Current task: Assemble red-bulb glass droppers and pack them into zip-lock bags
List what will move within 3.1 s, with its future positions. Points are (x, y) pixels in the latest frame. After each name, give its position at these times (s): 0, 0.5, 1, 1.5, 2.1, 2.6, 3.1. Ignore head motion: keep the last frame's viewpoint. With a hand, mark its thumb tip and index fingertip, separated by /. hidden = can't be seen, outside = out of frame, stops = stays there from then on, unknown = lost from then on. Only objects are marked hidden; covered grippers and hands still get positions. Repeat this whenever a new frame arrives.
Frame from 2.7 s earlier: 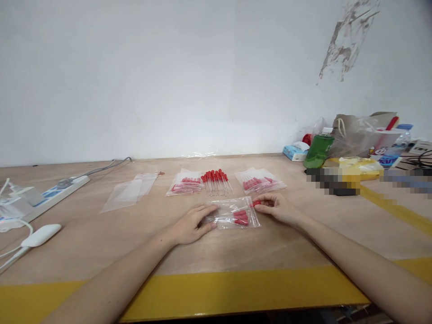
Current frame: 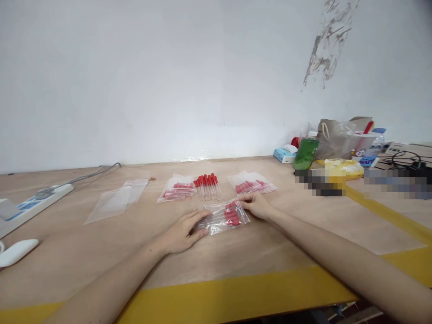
clear zip-lock bag of droppers: (223, 217) (224, 217) (242, 197) (243, 187) (252, 184) stops
empty clear zip-lock bag: (109, 204) (109, 204) (109, 204) (111, 202) (217, 219) stops
red-bulb glass dropper: hidden hidden hidden hidden (217, 185) (218, 185) (229, 181)
left hand: (207, 230)/(213, 213) (207, 230)/(214, 216) (181, 202)/(183, 198) (129, 199)/(118, 212) (203, 231)/(211, 215) (208, 237)/(215, 220) (207, 234)/(211, 217)
right hand: (236, 204)/(232, 205) (238, 199)/(237, 201) (252, 184)/(250, 185) (237, 188)/(244, 183) (234, 181)/(232, 179) (216, 186)/(215, 185) (231, 178)/(230, 172)

